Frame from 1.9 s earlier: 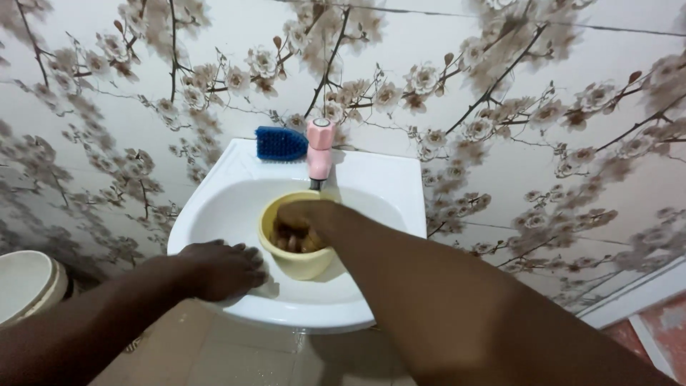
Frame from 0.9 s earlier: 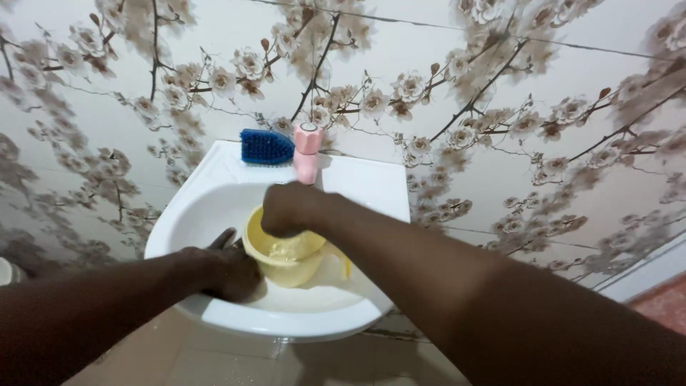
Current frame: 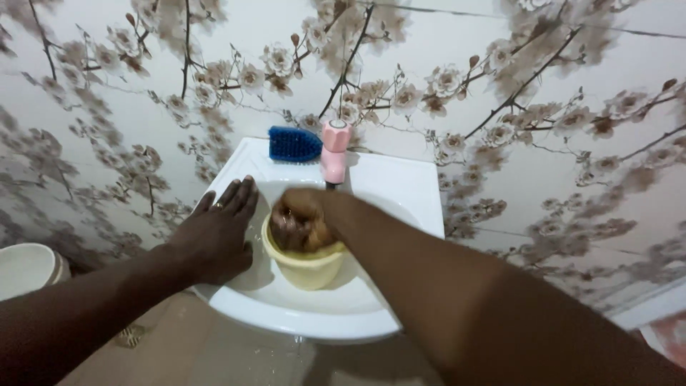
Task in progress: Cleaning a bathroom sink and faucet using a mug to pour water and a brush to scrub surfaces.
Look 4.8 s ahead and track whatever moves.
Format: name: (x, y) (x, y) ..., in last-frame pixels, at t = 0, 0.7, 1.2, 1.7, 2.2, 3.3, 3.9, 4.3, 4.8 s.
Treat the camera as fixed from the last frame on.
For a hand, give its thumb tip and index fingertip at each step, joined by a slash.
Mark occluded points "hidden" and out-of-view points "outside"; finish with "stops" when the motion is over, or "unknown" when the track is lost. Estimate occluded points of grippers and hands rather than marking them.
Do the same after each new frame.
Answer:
yellow plastic mug: (307, 250) (307, 250) (307, 250) (307, 250) (319, 257) (443, 157) (507, 146) (511, 153) (501, 156)
left hand: (240, 256)/(250, 191) (247, 200)/(248, 190) (238, 228)/(233, 215) (260, 281)/(240, 286) (294, 313)/(293, 271) (368, 200)/(355, 230) (450, 195)/(431, 171) (418, 187)/(369, 153) (428, 196)/(402, 157)
right hand: (270, 223)/(283, 217) (174, 154)/(198, 147) (180, 197)/(180, 205) (269, 200)/(284, 198) (343, 250)/(360, 244) (474, 139)/(476, 144) (510, 128)/(519, 123) (494, 123)/(487, 119) (484, 126)/(482, 123)

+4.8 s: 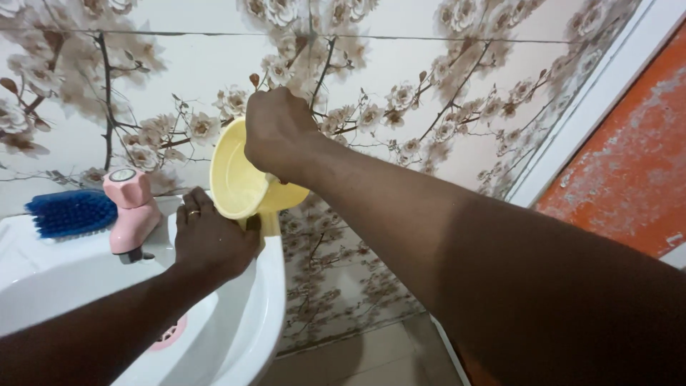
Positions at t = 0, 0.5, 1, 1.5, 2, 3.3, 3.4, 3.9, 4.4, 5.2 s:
yellow plastic mug: (253, 172) (247, 182) (243, 179) (246, 178) (238, 172) (265, 174) (263, 175) (258, 170) (260, 177) (235, 175)
left hand: (258, 217)/(222, 184) (250, 236)/(243, 218) (256, 234)/(259, 217) (264, 237)/(260, 224) (248, 233)/(256, 207) (271, 235)/(269, 215) (262, 234)/(259, 218) (279, 233)/(277, 222) (238, 234)/(202, 208) (249, 258)/(253, 229)
right hand: (266, 139)/(269, 136) (258, 137)/(252, 123) (251, 140)/(248, 123) (256, 141)/(255, 131) (248, 135)/(249, 127) (275, 131)/(277, 125) (278, 123)/(280, 116) (274, 122)/(274, 123) (276, 146)/(281, 134) (259, 150)/(273, 148)

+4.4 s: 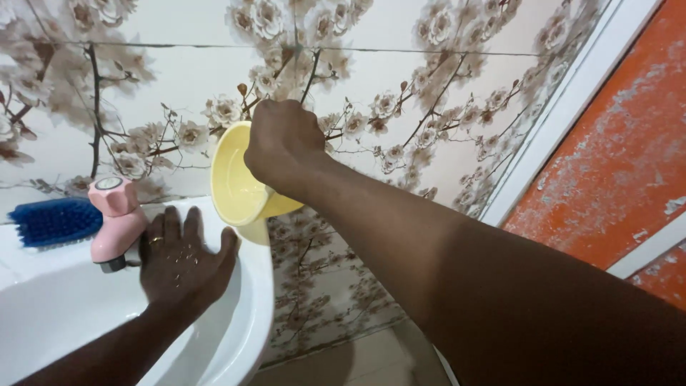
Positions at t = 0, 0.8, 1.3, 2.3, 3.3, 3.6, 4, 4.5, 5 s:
yellow plastic mug: (252, 177) (230, 177) (220, 192) (212, 207) stops
left hand: (230, 237)/(193, 213) (242, 260)/(245, 232) (200, 289)/(195, 291) (103, 265)/(123, 274) (136, 199)/(131, 192) (129, 209)/(130, 187) (126, 181)/(133, 179) (116, 194)/(108, 191) (118, 253)/(110, 223)
right hand: (267, 149)/(272, 137) (250, 153)/(263, 152) (256, 176)/(262, 178) (202, 206)/(201, 209) (85, 127)/(49, 128) (198, 184)/(205, 194) (176, 196)/(179, 198) (49, 134)/(51, 155) (112, 210)/(113, 214)

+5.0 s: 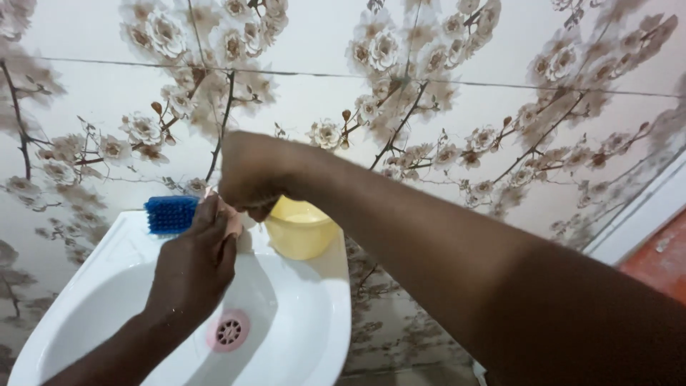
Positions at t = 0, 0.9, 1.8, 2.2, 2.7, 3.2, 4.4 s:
left hand: (230, 236)/(226, 210) (192, 286)/(190, 308) (214, 359)/(188, 319) (212, 361)/(203, 327) (232, 373)/(212, 380) (209, 362)/(201, 353) (298, 194)/(309, 208)
right hand: (236, 199)/(237, 203) (269, 231)/(243, 211) (253, 354)/(261, 344) (252, 361)/(261, 344) (250, 367)/(259, 352) (249, 298)/(264, 301) (276, 168)/(279, 167)

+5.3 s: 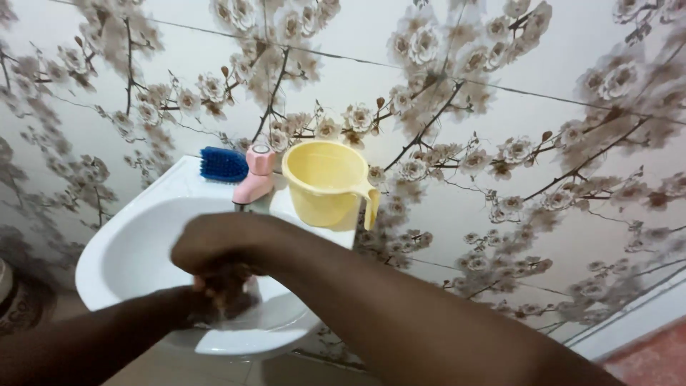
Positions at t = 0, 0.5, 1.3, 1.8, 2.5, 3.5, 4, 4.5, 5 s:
left hand: (260, 275)/(253, 290) (187, 322)/(197, 315) (236, 323)/(238, 307) (244, 317)/(234, 273) (210, 298)/(200, 256) (231, 309)/(208, 267) (220, 301)/(199, 257) (206, 288)/(215, 254) (242, 294)/(232, 254)
right hand: (191, 268)/(191, 286) (246, 314)/(250, 309) (258, 278)/(272, 288) (253, 274)/(270, 281) (263, 272)/(278, 279) (258, 268)/(272, 277) (254, 271)/(269, 280) (257, 273)/(275, 276) (264, 269)/(279, 272)

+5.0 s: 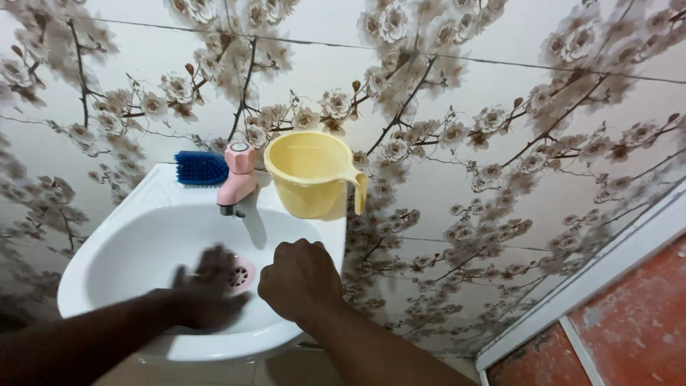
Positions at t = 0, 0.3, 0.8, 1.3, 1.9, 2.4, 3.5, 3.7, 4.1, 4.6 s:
yellow plastic mug: (309, 174) (309, 174) (309, 174) (309, 174) (309, 174) (309, 174) (309, 174) (309, 174) (296, 181) (231, 147)
left hand: (248, 300)/(232, 262) (250, 313)/(245, 282) (286, 316)/(298, 318) (279, 316)/(282, 319) (258, 298)/(231, 262) (258, 306)/(251, 267) (260, 300)/(262, 276) (267, 297)/(246, 265) (262, 305)/(252, 275) (227, 272)/(220, 267)
right hand: (271, 269)/(286, 271) (271, 272)/(287, 276) (268, 263)/(283, 272) (270, 267)/(286, 277) (271, 271)/(288, 278) (269, 271)/(286, 274) (272, 235)/(284, 250) (299, 173)/(295, 225) (307, 165)/(308, 192) (246, 138)/(272, 143)

